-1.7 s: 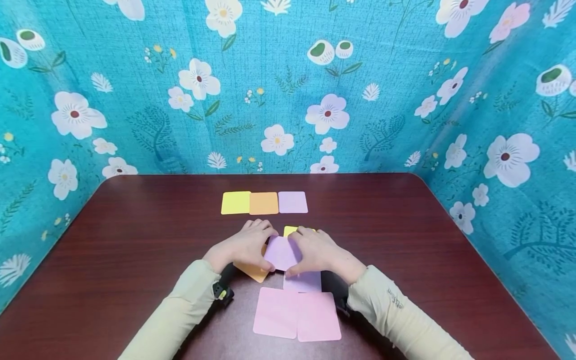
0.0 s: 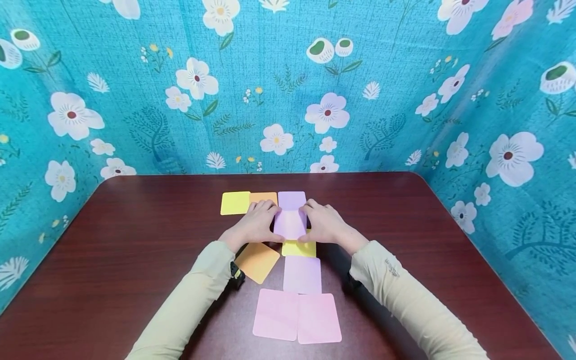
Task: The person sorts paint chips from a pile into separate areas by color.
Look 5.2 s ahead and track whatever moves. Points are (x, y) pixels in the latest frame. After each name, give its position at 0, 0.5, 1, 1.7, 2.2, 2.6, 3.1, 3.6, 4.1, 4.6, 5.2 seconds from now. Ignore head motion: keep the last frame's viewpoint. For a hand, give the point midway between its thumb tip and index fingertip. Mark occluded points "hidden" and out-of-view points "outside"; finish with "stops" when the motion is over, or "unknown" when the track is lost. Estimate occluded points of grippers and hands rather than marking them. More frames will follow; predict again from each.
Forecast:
light purple paint chip: (290, 224) (290, 222) (292, 215) (293, 208) (293, 203) stops
left hand: (287, 225) (285, 224) (287, 216) (289, 212) (289, 205) (290, 203) (289, 206) (290, 206) (286, 207) (285, 210) (275, 221)
right hand: (303, 226) (304, 224) (305, 217) (306, 211) (305, 206) (305, 204) (304, 205) (304, 205) (304, 205) (300, 207) (291, 220)

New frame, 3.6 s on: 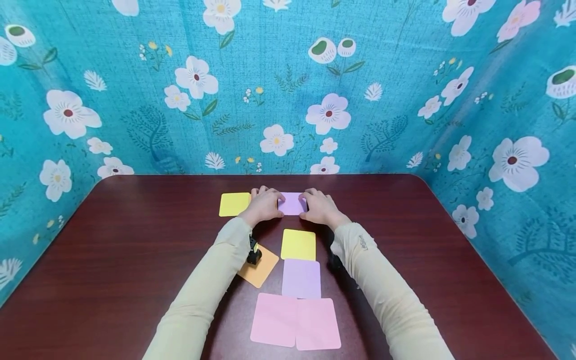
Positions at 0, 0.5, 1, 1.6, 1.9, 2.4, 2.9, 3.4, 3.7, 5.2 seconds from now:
orange paint chip: (260, 265) (260, 265) (260, 265) (260, 265) (260, 265) (260, 265) (254, 266) (254, 267) (253, 265) (258, 241)
left hand: (290, 208) (286, 209) (285, 212) (274, 223) (267, 230) (261, 245) (255, 263) (255, 266) (254, 265) (258, 242)
right hand: (304, 206) (304, 207) (300, 209) (291, 222) (287, 231) (279, 248) (269, 265) (269, 269) (268, 270) (274, 244)

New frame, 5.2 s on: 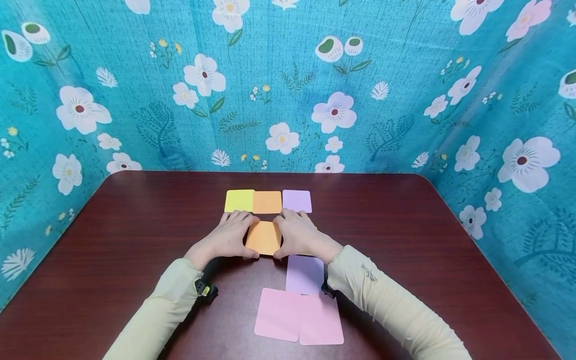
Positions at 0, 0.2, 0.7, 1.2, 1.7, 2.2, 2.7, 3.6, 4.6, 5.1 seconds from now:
orange paint chip: (264, 237) (264, 234) (265, 225) (267, 217) (266, 206) (267, 201) stops
left hand: (263, 239) (262, 235) (263, 227) (264, 220) (263, 209) (264, 204) (264, 203) (266, 206) (277, 215) (291, 234)
right hand: (279, 240) (279, 236) (280, 226) (281, 219) (281, 210) (280, 205) (278, 204) (278, 205) (290, 214) (297, 228)

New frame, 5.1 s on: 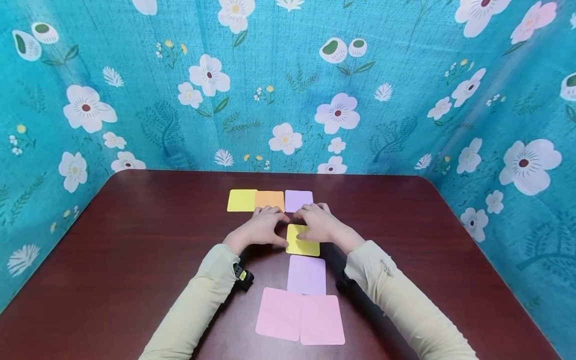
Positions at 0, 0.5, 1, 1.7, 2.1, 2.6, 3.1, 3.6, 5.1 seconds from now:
yellow paint chip: (302, 240) (303, 239) (301, 240) (300, 239) (294, 234) (283, 227) (274, 223) (263, 216) (248, 201)
left hand: (294, 234) (298, 241) (297, 241) (295, 241) (291, 237) (280, 230) (271, 225) (261, 218) (245, 203)
right hand: (300, 228) (310, 239) (311, 243) (310, 241) (304, 235) (294, 229) (289, 226) (279, 220) (261, 203)

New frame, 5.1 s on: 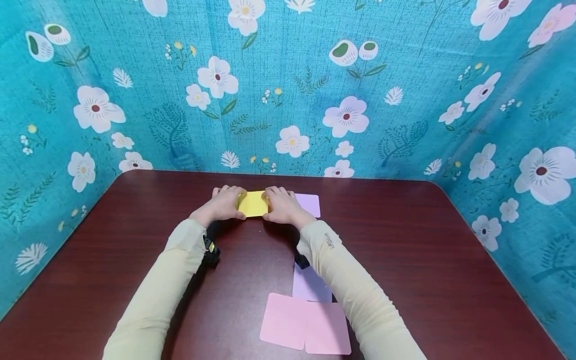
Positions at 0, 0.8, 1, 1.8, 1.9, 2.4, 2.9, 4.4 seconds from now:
left hand: (251, 206) (249, 204) (248, 205) (241, 206) (242, 206) (242, 206) (250, 211) (286, 239)
right hand: (267, 206) (264, 204) (263, 204) (256, 206) (256, 206) (260, 206) (270, 208) (297, 230)

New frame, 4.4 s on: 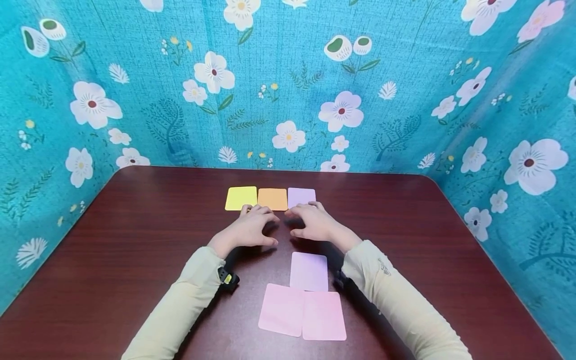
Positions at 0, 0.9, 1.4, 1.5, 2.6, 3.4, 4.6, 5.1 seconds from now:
light purple paint chip: (309, 272) (309, 272) (309, 271) (309, 270) (309, 269) (307, 255) (303, 238) (301, 229)
left hand: (283, 233) (301, 259) (305, 264) (306, 264) (305, 268) (302, 257) (298, 239) (297, 232)
right hand: (294, 224) (315, 246) (322, 257) (322, 258) (321, 271) (321, 257) (318, 242) (316, 234)

